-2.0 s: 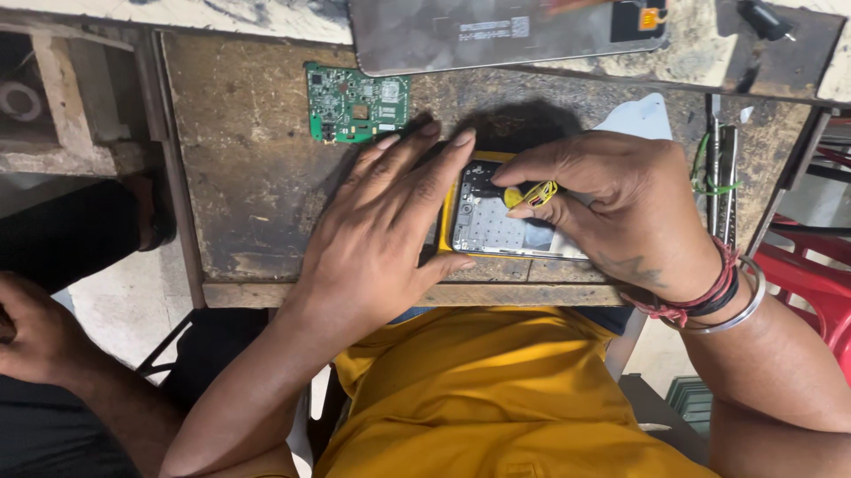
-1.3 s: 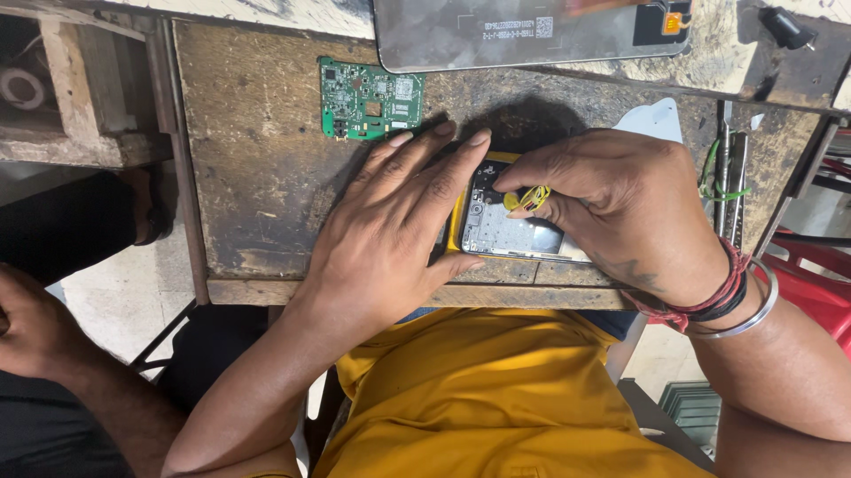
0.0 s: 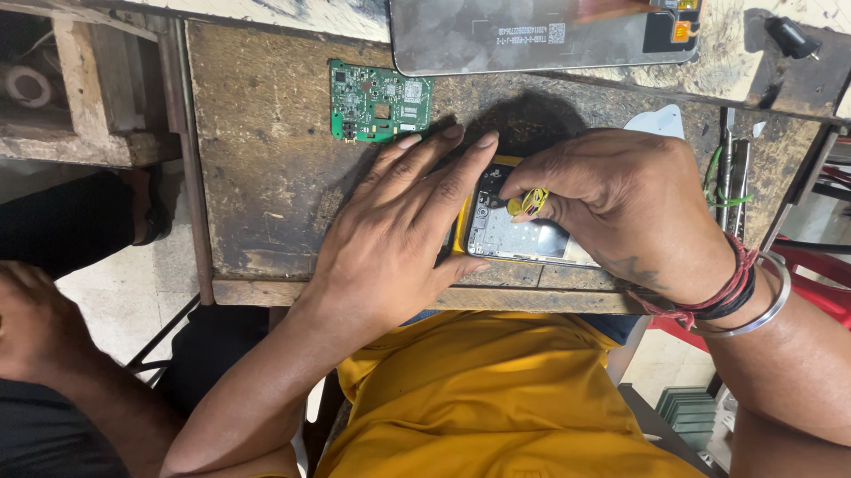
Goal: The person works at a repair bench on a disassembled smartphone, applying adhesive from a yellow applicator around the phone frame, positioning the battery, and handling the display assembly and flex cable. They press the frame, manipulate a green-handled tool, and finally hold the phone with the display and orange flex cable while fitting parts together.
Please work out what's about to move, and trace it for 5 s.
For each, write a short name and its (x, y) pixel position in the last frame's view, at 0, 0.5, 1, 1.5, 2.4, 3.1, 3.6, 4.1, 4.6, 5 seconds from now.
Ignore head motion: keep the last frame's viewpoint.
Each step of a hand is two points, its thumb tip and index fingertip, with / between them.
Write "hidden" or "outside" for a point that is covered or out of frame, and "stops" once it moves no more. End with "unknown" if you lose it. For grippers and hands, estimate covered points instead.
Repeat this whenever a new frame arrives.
yellow glue tube with black nozzle: (524, 204) (524, 204) (544, 199) (578, 226) (579, 263) (598, 284) (602, 261) (625, 279) (666, 270) (662, 292)
left hand: (489, 274)/(481, 136) (488, 272)/(481, 135) (486, 272)/(481, 134) (540, 285)/(514, 174) (594, 285)/(581, 240) (603, 309)/(578, 297) (595, 279)/(578, 271) (629, 312)/(587, 309) (662, 315)/(623, 312) (643, 323)/(597, 320)
right hand: (545, 209)/(511, 185) (550, 205)/(511, 185) (543, 214)/(531, 180) (573, 248)/(579, 204) (574, 277)/(586, 262) (612, 284)/(624, 280) (618, 276)/(630, 259) (593, 275)/(602, 264) (649, 254)/(657, 254) (611, 289)/(610, 284)

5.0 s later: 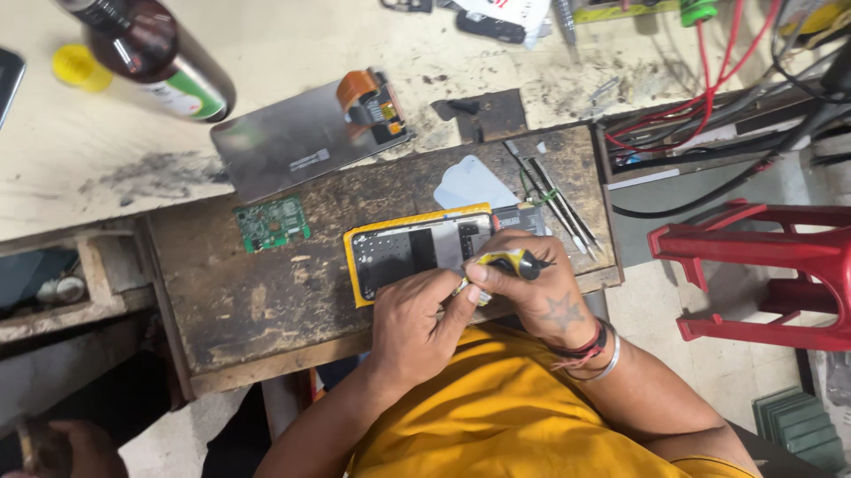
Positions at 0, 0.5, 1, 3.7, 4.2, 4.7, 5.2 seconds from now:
yellow glue tube with black nozzle: (500, 264) (493, 257) (483, 266) (433, 277) (438, 287) (439, 297) (461, 291)
right hand: (472, 277)/(476, 275) (476, 252)/(485, 236) (472, 281)/(482, 282) (437, 303)/(430, 283) (448, 304)/(441, 288) (443, 316)/(438, 294) (471, 290)/(471, 274)

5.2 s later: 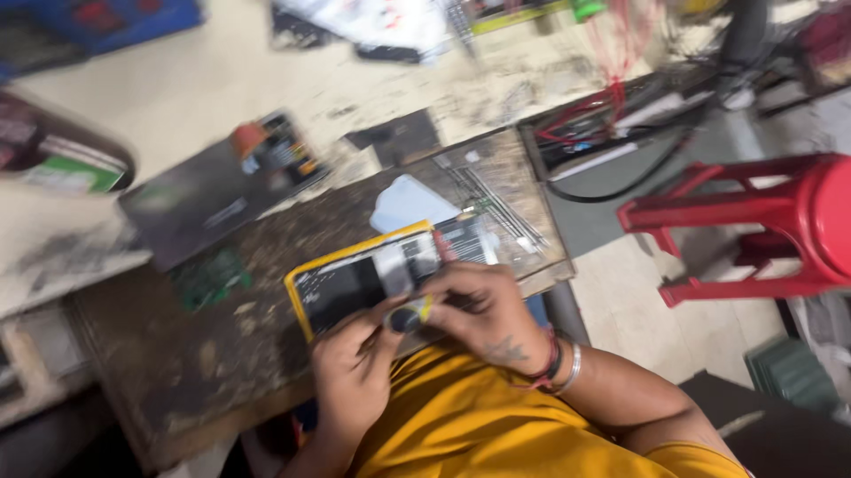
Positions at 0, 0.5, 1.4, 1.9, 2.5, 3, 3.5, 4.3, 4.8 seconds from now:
yellow glue tube with black nozzle: (415, 313) (415, 312) (427, 308) (454, 282) (357, 259) (317, 270) (312, 274) stops
left hand: (395, 321)/(398, 299) (395, 316)/(406, 297) (413, 327)/(421, 302) (425, 324)/(424, 301) (341, 343)/(274, 255) (331, 333)/(267, 252) (324, 329)/(261, 250) stops
right hand: (422, 311)/(419, 295) (427, 323)/(417, 294) (440, 325)/(422, 291) (461, 289)/(452, 272) (358, 270)/(363, 247) (321, 277)/(297, 260) (327, 275)/(291, 268) stops

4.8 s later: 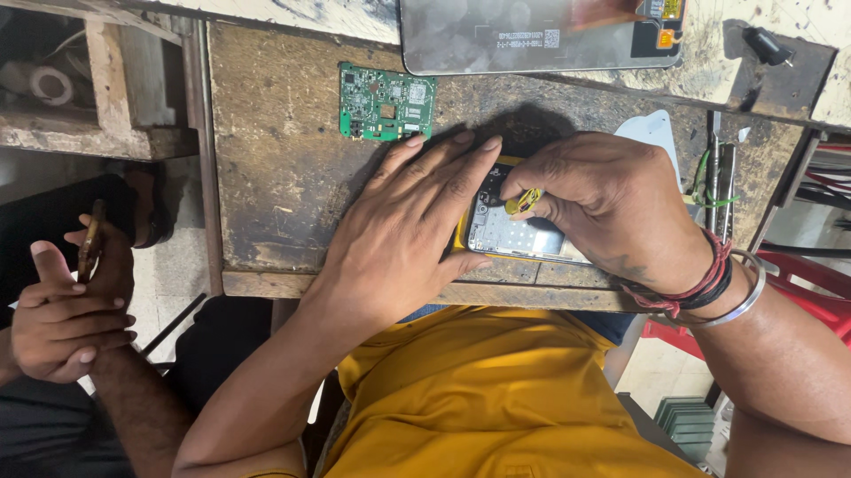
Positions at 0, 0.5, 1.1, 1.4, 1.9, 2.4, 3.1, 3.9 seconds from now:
yellow glue tube with black nozzle: (520, 202) (520, 199) (520, 199) (521, 196) (523, 194) (522, 192) (523, 187) (527, 183)
right hand: (531, 208)/(511, 186) (528, 203)/(511, 184) (521, 206)/(515, 185) (516, 208)/(515, 184) (515, 207)/(517, 183) (519, 203)/(517, 176) (516, 201)/(518, 171) (512, 201)/(522, 166)

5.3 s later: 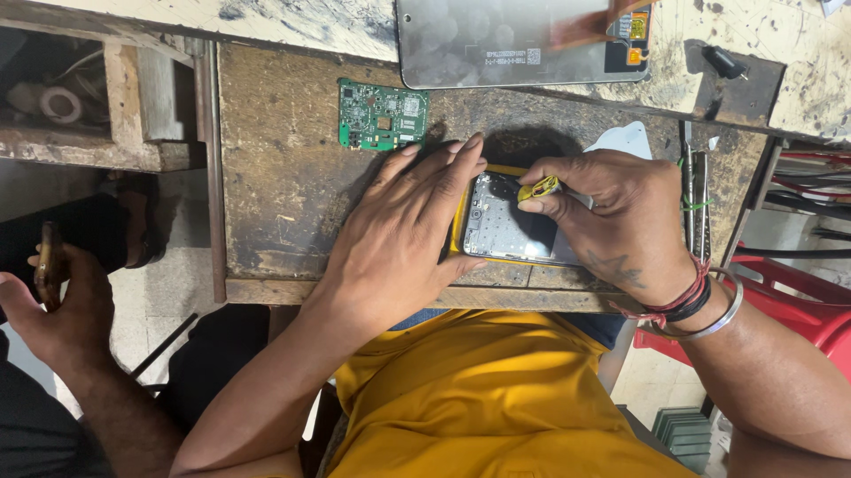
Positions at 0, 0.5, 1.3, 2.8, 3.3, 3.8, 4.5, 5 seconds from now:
yellow glue tube with black nozzle: (536, 190) (544, 193) (566, 198) (601, 206) (614, 209) (630, 215) (650, 219) (659, 221)
left hand: (482, 264)/(469, 133) (484, 264)/(473, 136) (484, 264)/(471, 140) (480, 266)/(475, 143) (481, 266)/(475, 145) (479, 268)/(474, 147) (476, 266)/(477, 148) (476, 267)/(479, 152)
right hand: (522, 204)/(529, 174) (533, 207)/(540, 177) (552, 213)/(559, 184) (588, 219)/(598, 189) (602, 223)/(611, 194) (617, 225)/(629, 197) (636, 234)/(650, 202) (647, 234)/(660, 204)

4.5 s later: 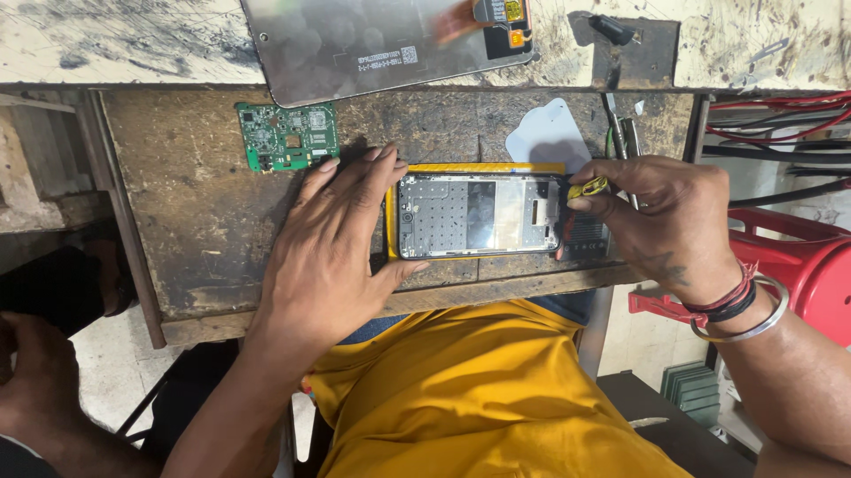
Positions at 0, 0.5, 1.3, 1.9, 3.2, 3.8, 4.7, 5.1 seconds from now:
yellow glue tube with black nozzle: (585, 189) (595, 189) (599, 197) (597, 208) (595, 239) (594, 254) (595, 262) (593, 267)
right hand: (575, 206)/(581, 172) (585, 204)/(592, 172) (586, 212)/(595, 179) (587, 223)/(593, 191) (585, 253)/(592, 223) (586, 265)/(592, 238) (588, 273)/(594, 247) (586, 277)/(590, 250)

